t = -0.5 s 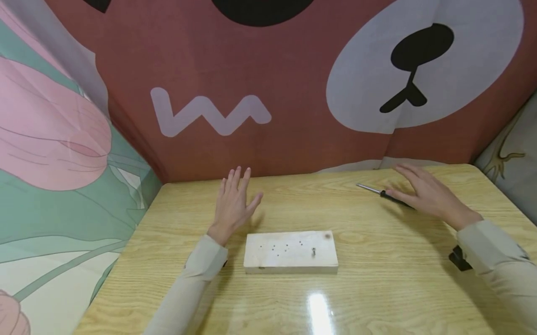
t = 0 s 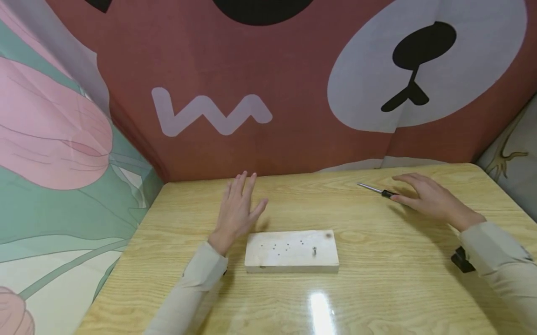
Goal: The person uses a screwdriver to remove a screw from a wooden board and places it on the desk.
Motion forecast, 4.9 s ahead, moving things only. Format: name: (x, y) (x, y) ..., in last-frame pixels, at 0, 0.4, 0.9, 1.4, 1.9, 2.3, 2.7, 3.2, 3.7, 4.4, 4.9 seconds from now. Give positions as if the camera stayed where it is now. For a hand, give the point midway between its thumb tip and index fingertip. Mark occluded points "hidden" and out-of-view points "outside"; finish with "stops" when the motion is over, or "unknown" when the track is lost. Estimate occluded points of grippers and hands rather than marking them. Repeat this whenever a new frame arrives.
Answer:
black-handled screwdriver: (388, 194) (388, 194) (388, 194) (388, 194) (389, 192) (388, 188) (389, 187) (383, 192) (376, 196) (368, 201) (365, 205)
left hand: (263, 187) (264, 193) (264, 203) (265, 208) (266, 216) (266, 222) (266, 230) (269, 240) (267, 249) stops
right hand: (395, 188) (395, 192) (399, 198) (400, 198) (400, 195) (400, 190) (401, 188) (399, 193) (391, 197) (383, 203) (379, 206)

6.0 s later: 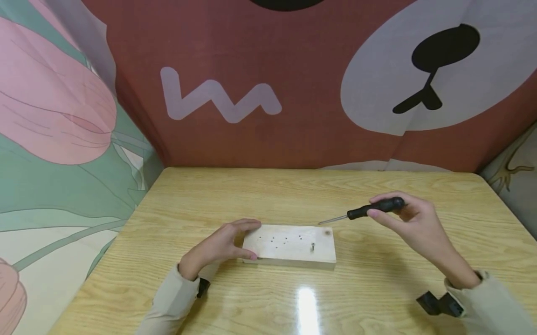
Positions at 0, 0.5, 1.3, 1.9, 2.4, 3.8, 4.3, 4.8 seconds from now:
black-handled screwdriver: (358, 213) (350, 214) (336, 216) (326, 221) (323, 220) (317, 221) stops
right hand: (374, 209) (362, 208) (345, 207) (332, 216) (325, 216) (318, 213) stops

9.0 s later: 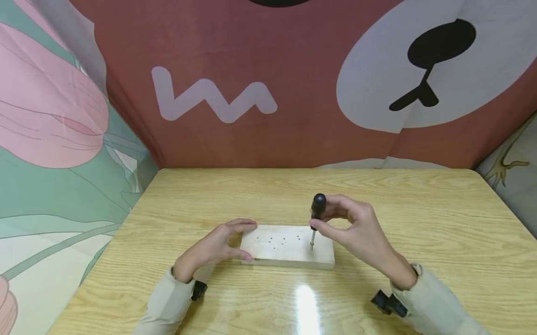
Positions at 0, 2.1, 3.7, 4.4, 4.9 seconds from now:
right hand: (314, 218) (317, 212) (321, 207) stops

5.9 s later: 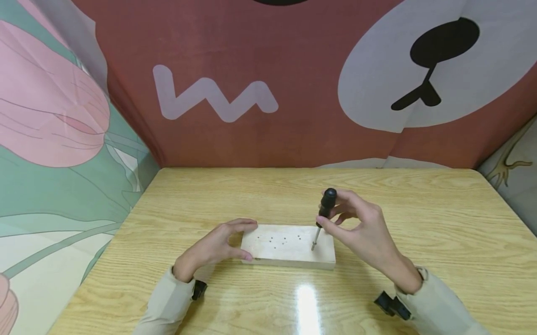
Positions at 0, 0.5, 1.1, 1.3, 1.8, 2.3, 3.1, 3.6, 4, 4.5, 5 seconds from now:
black-handled screwdriver: (322, 217) (325, 216) (338, 211) (343, 208) (355, 207) (359, 206) (364, 206) (364, 205) (366, 202) (366, 198) (365, 197)
small metal screw: (314, 247) (316, 247) (316, 247) (316, 247) (316, 247) (316, 247) (318, 247) (315, 239) (298, 224) (284, 210) (273, 201)
right hand: (323, 210) (326, 208) (342, 207) (349, 206) (362, 207) (366, 211) (372, 211) (373, 210) (375, 206) stops

